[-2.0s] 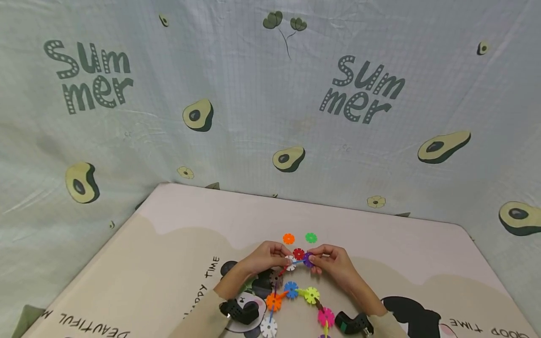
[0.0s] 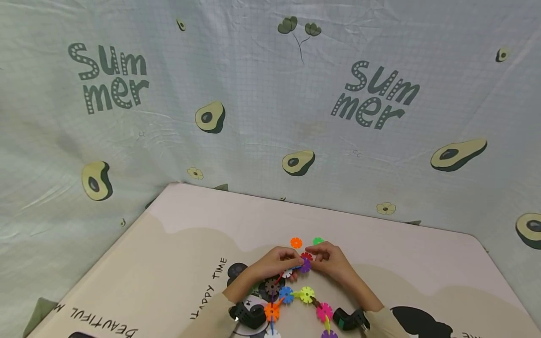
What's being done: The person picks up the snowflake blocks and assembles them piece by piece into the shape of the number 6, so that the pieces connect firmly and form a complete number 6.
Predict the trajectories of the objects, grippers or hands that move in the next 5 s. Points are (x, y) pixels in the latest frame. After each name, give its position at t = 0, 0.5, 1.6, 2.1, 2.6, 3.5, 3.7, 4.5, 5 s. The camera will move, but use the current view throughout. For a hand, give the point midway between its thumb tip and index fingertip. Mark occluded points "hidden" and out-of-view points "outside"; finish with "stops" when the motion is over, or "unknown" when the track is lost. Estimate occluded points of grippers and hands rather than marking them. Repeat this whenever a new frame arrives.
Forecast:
red snowflake block: (307, 257) (309, 257) (315, 266) stops
right hand: (304, 256) (306, 259) (314, 268) (313, 270) (310, 270) (311, 261) (313, 257) (315, 242) (316, 249)

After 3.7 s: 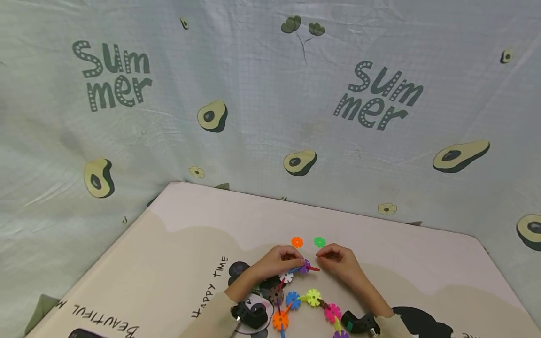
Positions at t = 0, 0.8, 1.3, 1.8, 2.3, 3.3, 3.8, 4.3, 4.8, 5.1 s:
red snowflake block: (314, 269) (313, 267) (314, 267) (313, 266) (313, 265) (312, 265) (312, 263) (307, 265) (300, 267) (299, 268)
green snowflake block: (320, 242) (320, 241) (320, 248) (320, 256) (323, 264) (322, 266) (320, 264) (315, 266) (307, 268) (306, 268)
right hand: (314, 257) (316, 241) (317, 249) (318, 254) (318, 260) (320, 263) (317, 261) (313, 261) (306, 263) (306, 259)

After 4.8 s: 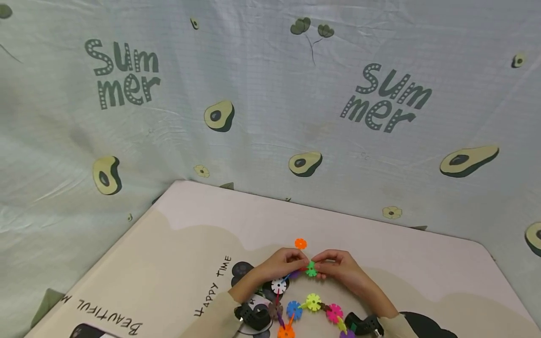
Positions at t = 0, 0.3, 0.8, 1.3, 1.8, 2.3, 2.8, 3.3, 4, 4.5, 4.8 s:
orange snowflake block: (301, 244) (301, 244) (301, 244) (301, 244) (300, 243) (304, 247) (310, 252) (317, 260) (323, 272) (321, 272) (319, 273)
right hand: (310, 264) (310, 260) (310, 251) (300, 244) (298, 243) (302, 247) (307, 251) (314, 262) (322, 273) (320, 276) (318, 277)

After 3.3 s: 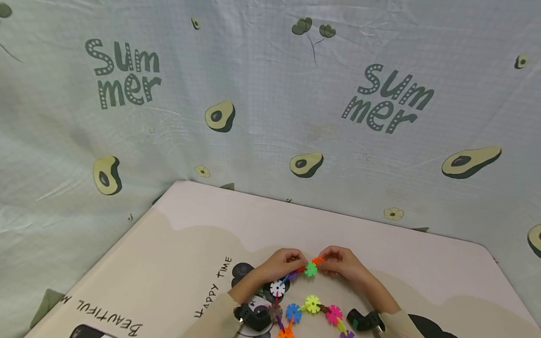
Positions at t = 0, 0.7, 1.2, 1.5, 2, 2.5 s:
orange snowflake block: (318, 261) (324, 273) (322, 273) (320, 275) (321, 271) (325, 266)
right hand: (315, 263) (323, 274) (320, 277) (319, 278) (319, 274) (323, 270)

